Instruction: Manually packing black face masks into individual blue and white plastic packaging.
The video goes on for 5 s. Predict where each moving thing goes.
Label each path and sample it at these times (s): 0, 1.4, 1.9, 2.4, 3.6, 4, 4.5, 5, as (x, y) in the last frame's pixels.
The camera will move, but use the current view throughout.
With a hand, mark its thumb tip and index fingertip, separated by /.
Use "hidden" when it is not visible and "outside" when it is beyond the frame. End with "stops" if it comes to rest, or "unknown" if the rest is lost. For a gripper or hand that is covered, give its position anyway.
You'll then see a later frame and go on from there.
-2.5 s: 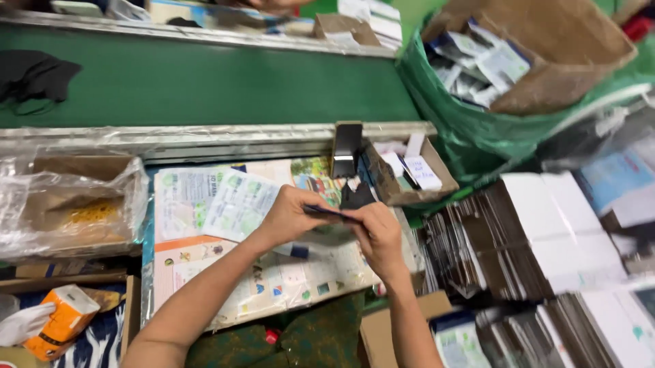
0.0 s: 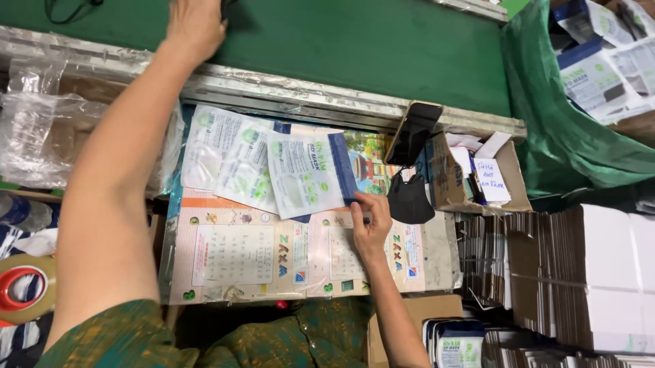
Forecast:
bundle of black face masks: (224, 8) (376, 304) (378, 304) (436, 261) (409, 248) (406, 257) hidden hidden
blue and white mask pouch: (311, 174) (336, 178) (336, 178) (312, 155) (322, 184) (343, 192) (353, 234) (387, 251)
left hand: (233, 19)/(234, 1) (357, 264)/(368, 236) (358, 286)/(372, 260) (370, 159)/(361, 145) (358, 189)/(361, 183) (381, 226)/(393, 196) (374, 243)/(388, 213) (396, 240)/(396, 233)
right hand: (355, 202)/(358, 194) (388, 270)/(445, 242) (361, 272)/(373, 247) (404, 251)/(418, 245) (381, 214)/(391, 205) (377, 228)/(381, 220) (385, 238)/(385, 227) (411, 244)/(413, 245)

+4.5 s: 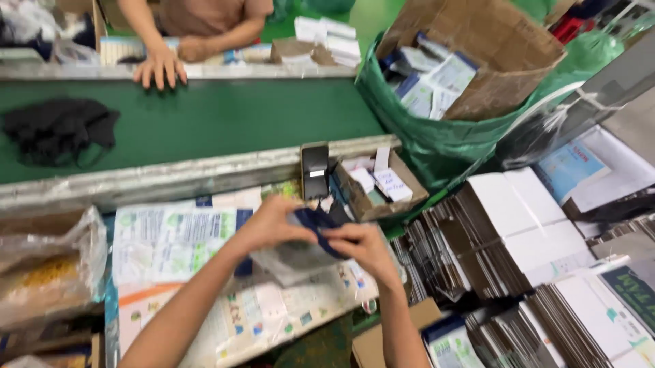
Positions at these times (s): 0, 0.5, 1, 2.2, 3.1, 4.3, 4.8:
blue and white mask pouch: (299, 250) (326, 247) (305, 250) hidden hidden hidden hidden
bundle of black face masks: hidden hidden hidden hidden outside hidden (37, 163)
blue and white mask pouch: (203, 240) (203, 240) (203, 240) (205, 236) (177, 229) (187, 232) (187, 232)
stack of blue and white pouches: (138, 243) (138, 243) (138, 243) (154, 246) hidden hidden hidden
left hand: (317, 250)/(319, 224) (332, 240)/(330, 235) (300, 225)/(301, 225) (269, 248)/(247, 223) (237, 237)/(206, 221) (200, 155)/(187, 128) (138, 141)/(104, 119)
right hand: (330, 248)/(326, 240) (346, 239)/(346, 238) (335, 241)/(342, 240) (322, 246)/(317, 242) (312, 245)/(307, 240) (322, 254)/(326, 257) (322, 256)/(322, 251)

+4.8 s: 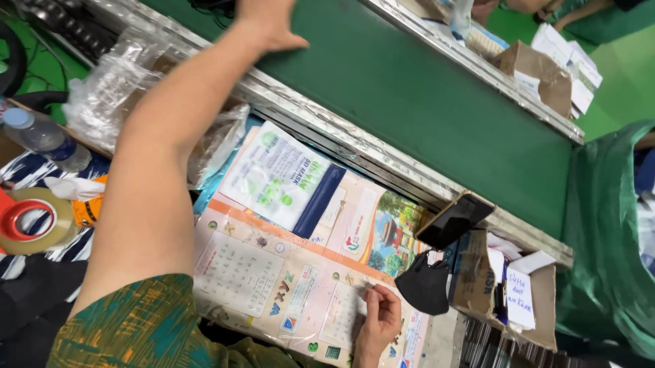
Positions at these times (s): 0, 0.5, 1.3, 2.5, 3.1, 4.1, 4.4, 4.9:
bundle of black face masks: (213, 8) (280, 88) (480, 326) (356, 308) (388, 294) (347, 246) hidden hidden
blue and white mask pouch: (283, 179) (283, 179) (283, 179) (283, 179) (268, 183) (268, 238) (314, 267) (333, 319)
right hand: (374, 294)/(378, 288) (377, 291)/(386, 283) (455, 301)/(475, 291) (344, 312)/(363, 287) (364, 295)/(385, 279) (341, 252)/(359, 244) (351, 296)/(362, 285) (365, 319)/(370, 301)

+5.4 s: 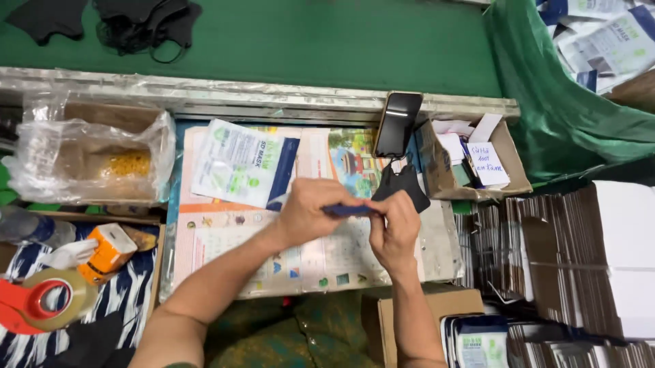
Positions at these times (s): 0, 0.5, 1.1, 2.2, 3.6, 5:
blue and white mask pouch: (346, 213) (344, 232) (326, 256) hidden hidden hidden
left hand: (355, 215)/(359, 206) (355, 239)/(360, 226) (325, 222)/(321, 202) (345, 227)/(342, 228) (305, 160)/(319, 148) unknown
right hand: (371, 211)/(370, 208) (377, 228)/(375, 223) (380, 228)/(381, 227) (360, 211)/(358, 212) (350, 220)/(357, 223) (360, 225)/(363, 222)

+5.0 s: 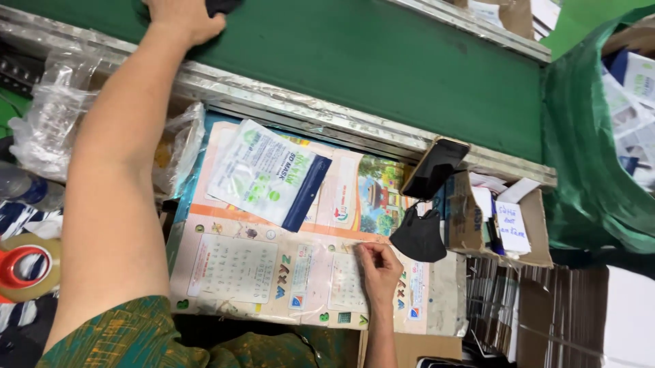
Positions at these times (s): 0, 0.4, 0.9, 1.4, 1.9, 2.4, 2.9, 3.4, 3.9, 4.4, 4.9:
bundle of black face masks: hidden (340, 102) outside (364, 285) (346, 310) (353, 316) (340, 327) (393, 283) (344, 247) (334, 312) hidden
blue and white mask pouch: (270, 174) (270, 174) (270, 174) (270, 174) (270, 174) (270, 174) (270, 174) (258, 169) (284, 181) (302, 210) (324, 270)
right hand: (362, 250)/(365, 248) (416, 240)/(441, 200) (426, 291)/(438, 250) (384, 256)/(405, 237) (342, 286)/(353, 265) (341, 285)/(366, 256) (338, 283)/(356, 249) (380, 266)/(408, 247) (343, 230)/(355, 211) (364, 251)/(365, 231) (354, 277)/(361, 261)

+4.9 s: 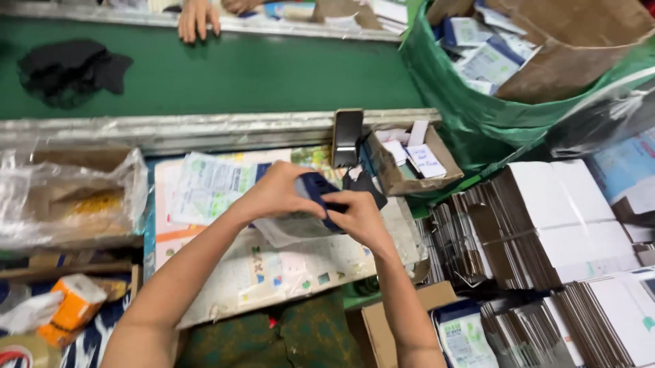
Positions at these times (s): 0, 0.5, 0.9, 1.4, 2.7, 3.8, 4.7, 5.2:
blue and white mask pouch: (299, 210) (345, 196) (351, 207) (349, 203) hidden hidden hidden hidden
left hand: (322, 219)/(323, 180) (339, 206)/(342, 196) (344, 210)/(346, 203) (324, 189)/(325, 192) (281, 122)/(272, 98) (240, 96)/(214, 76) unknown
right hand: (326, 215)/(327, 202) (357, 206)/(359, 191) (360, 209)/(361, 205) (363, 216)/(370, 211) (321, 199)/(336, 210) (309, 214)/(326, 225) (312, 218)/(330, 227) (313, 222)/(331, 231)

